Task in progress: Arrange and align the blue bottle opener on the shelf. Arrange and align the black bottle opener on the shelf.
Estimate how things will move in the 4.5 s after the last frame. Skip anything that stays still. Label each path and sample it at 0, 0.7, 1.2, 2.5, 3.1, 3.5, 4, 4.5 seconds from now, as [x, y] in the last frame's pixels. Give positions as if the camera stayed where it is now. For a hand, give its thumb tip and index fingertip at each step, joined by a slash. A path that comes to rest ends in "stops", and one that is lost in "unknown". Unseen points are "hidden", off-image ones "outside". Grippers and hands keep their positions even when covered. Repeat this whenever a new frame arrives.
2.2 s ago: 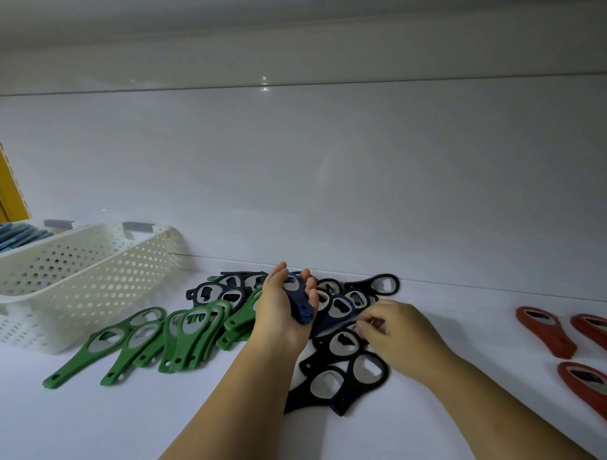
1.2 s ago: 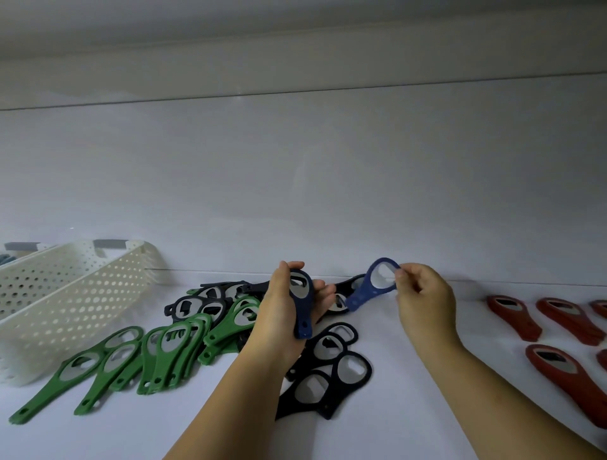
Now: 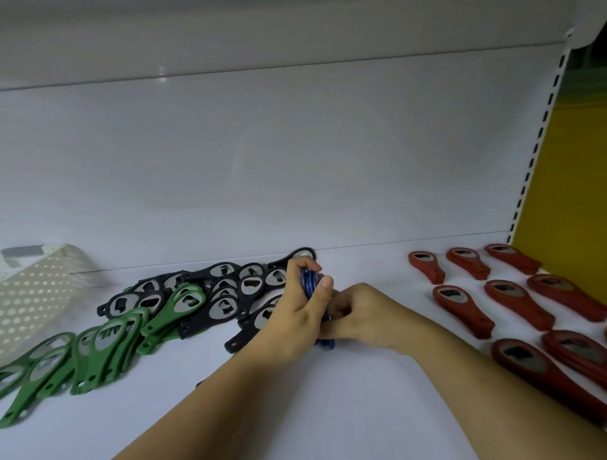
stack of blue bottle openers: [317, 304] [337, 311] [328, 310] [387, 268] stops
stack of black bottle openers: [284, 346] [284, 346] [284, 346] [284, 346] [284, 346] [283, 341] [266, 309] [209, 311]
left hand: [326, 272]/[324, 268] [348, 321]/[347, 270] [334, 301]/[335, 266] [287, 275]/[288, 262] [267, 280]/[283, 274] [241, 272]/[257, 266] [261, 295]/[263, 271] [216, 297]/[226, 284]
right hand: [310, 332]/[323, 339] [329, 342]/[345, 343] [326, 335]/[332, 340] [393, 279]/[400, 270] [295, 294]/[318, 304] [281, 325]/[291, 314] [276, 294]/[281, 290] [272, 304]/[285, 305]

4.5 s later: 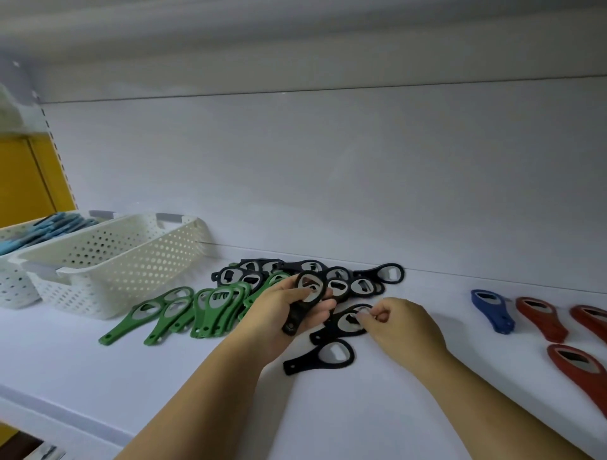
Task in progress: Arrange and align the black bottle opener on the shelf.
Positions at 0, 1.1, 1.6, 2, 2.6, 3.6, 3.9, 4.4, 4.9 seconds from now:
stack of black bottle openers: [303, 301] [310, 300] [302, 303] [329, 335] [304, 307] [321, 315] [335, 318] [367, 331] [354, 329]
left hand: [310, 290]/[321, 281] [325, 295]/[331, 273] [316, 296]/[324, 272] [349, 343]/[362, 314] [313, 277]/[323, 272] [340, 301]/[339, 273] [348, 293]/[344, 278] [379, 336]/[387, 285] [365, 321]/[368, 287]
right hand: [357, 310]/[368, 315] [342, 316]/[351, 319] [343, 325]/[347, 334] [353, 302]/[355, 300] [363, 325]/[369, 327] [351, 297]/[352, 309] [323, 338]/[333, 352] [351, 354]/[361, 358] [347, 344]/[360, 354]

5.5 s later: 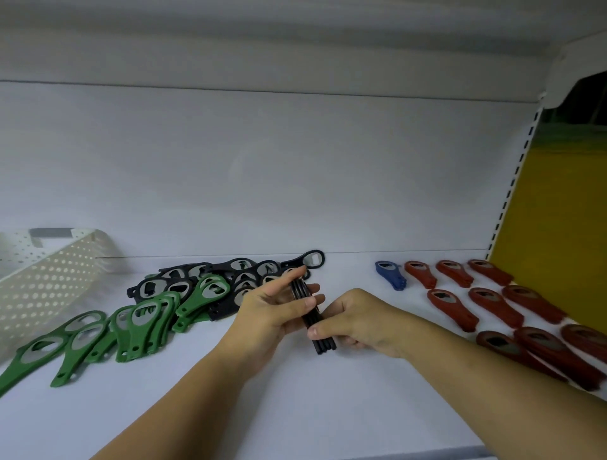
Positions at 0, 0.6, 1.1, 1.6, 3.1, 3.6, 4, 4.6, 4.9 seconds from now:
stack of black bottle openers: [312, 315] [429, 313] [417, 310] stops
stack of black bottle openers: [304, 261] [304, 261] [304, 261] [304, 261] [237, 299] [242, 301] [236, 301] [244, 303] [245, 304]
left hand: [314, 307]/[311, 270] [320, 315]/[327, 304] [326, 314]/[333, 314] [273, 288]/[282, 292] [244, 281]/[252, 278] [234, 276]/[256, 281] [233, 280]/[247, 280] [253, 283]/[263, 275] [259, 284]/[264, 270]
right hand: [305, 336]/[316, 329] [425, 324]/[441, 317] [406, 315]/[431, 306] [339, 290]/[349, 300] [288, 272]/[287, 276] [278, 272]/[291, 271] [293, 258]/[296, 261] [306, 265]/[305, 266] [293, 275]/[307, 278]

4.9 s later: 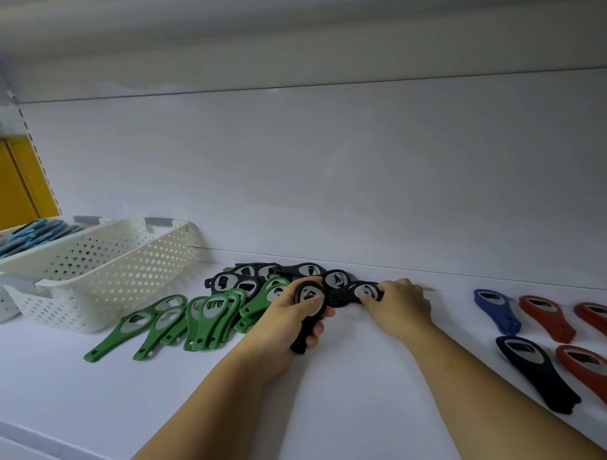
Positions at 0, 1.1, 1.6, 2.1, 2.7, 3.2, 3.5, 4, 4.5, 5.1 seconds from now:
stack of black bottle openers: [306, 314] [306, 316] [303, 312] [309, 316] [299, 309] [347, 348] [366, 361] [421, 393] [429, 387] [419, 403]
left hand: [320, 297]/[327, 282] [318, 306]/[326, 289] [314, 291]/[318, 274] [307, 274]/[336, 291] [299, 270]/[304, 270] [353, 290]/[364, 294] [382, 321]/[387, 311] [430, 386]/[436, 314] [431, 397]/[444, 328] [425, 405]/[434, 355]
right hand: [362, 290]/[379, 295] [378, 285]/[374, 281] [374, 272]/[379, 278] [321, 283]/[316, 282] [314, 297]/[321, 321] [348, 374]/[356, 373] [358, 395]/[375, 388] [397, 402]/[410, 412] [385, 405]/[398, 395] [403, 434]/[412, 421]

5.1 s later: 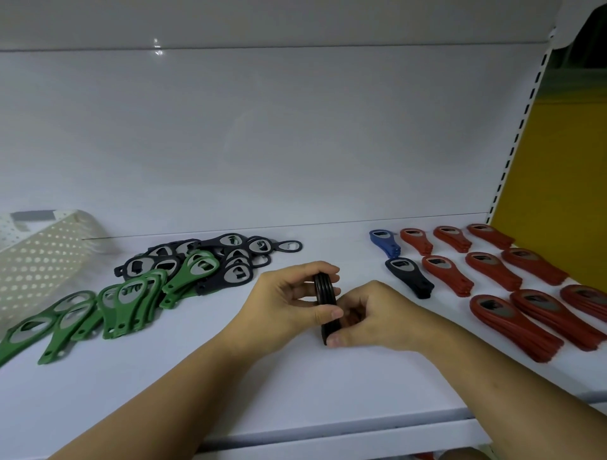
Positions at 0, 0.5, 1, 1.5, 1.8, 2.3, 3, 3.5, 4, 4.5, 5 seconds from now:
stack of black bottle openers: [327, 306] [351, 319] [458, 331] [425, 302] stops
stack of black bottle openers: hidden hidden hidden hidden [233, 274] [247, 265] [211, 255] [197, 249] [225, 250] [216, 257] [211, 264]
left hand: [335, 314]/[338, 275] [355, 328]/[345, 256] [325, 302]/[324, 264] [300, 286]/[307, 290] [214, 258]/[221, 252] [230, 259]/[238, 252] [216, 256]/[217, 252] [202, 255]/[204, 237] [228, 252]/[231, 240] [220, 266]/[206, 238] [219, 257]/[220, 247]
right hand: [324, 342]/[330, 332] [350, 350]/[363, 358] [467, 352]/[490, 335] [372, 280]/[384, 300] [276, 268]/[292, 280] [251, 257]/[252, 255] [253, 246]/[260, 263] [269, 234]/[268, 241] [255, 235]/[252, 240] [243, 253]/[258, 248] [265, 241]/[269, 243]

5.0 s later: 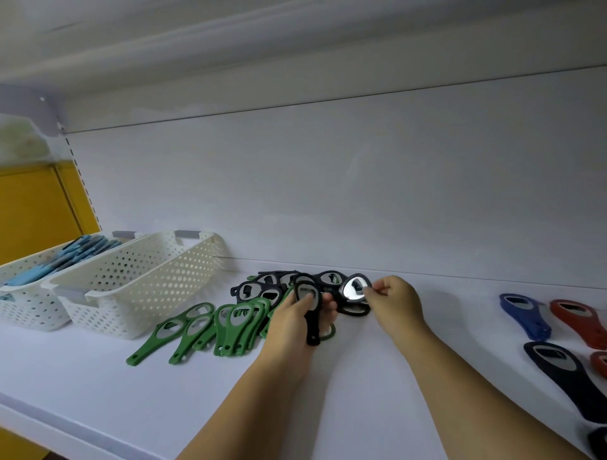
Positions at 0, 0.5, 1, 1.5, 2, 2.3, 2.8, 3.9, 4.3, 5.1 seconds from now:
stack of black bottle openers: [309, 307] [331, 315] [315, 310] [325, 319] [324, 322] [338, 331] [333, 316] [324, 306] [345, 309] [343, 327]
left hand: [317, 298]/[320, 288] [341, 296]/[350, 295] [327, 293]/[326, 296] [322, 293]/[341, 307] [325, 296]/[343, 311] [352, 303]/[364, 319] [350, 311]/[359, 303] [347, 302]/[355, 301] [358, 315]/[341, 260] [354, 322]/[350, 296]
right hand: [365, 286]/[369, 289] [348, 285]/[349, 289] [361, 300]/[371, 295] [387, 285]/[378, 273] [396, 278]/[387, 266] [362, 289]/[344, 281] [366, 268]/[349, 272] [328, 340]/[324, 331] [332, 340]/[335, 332] [334, 348]/[353, 349]

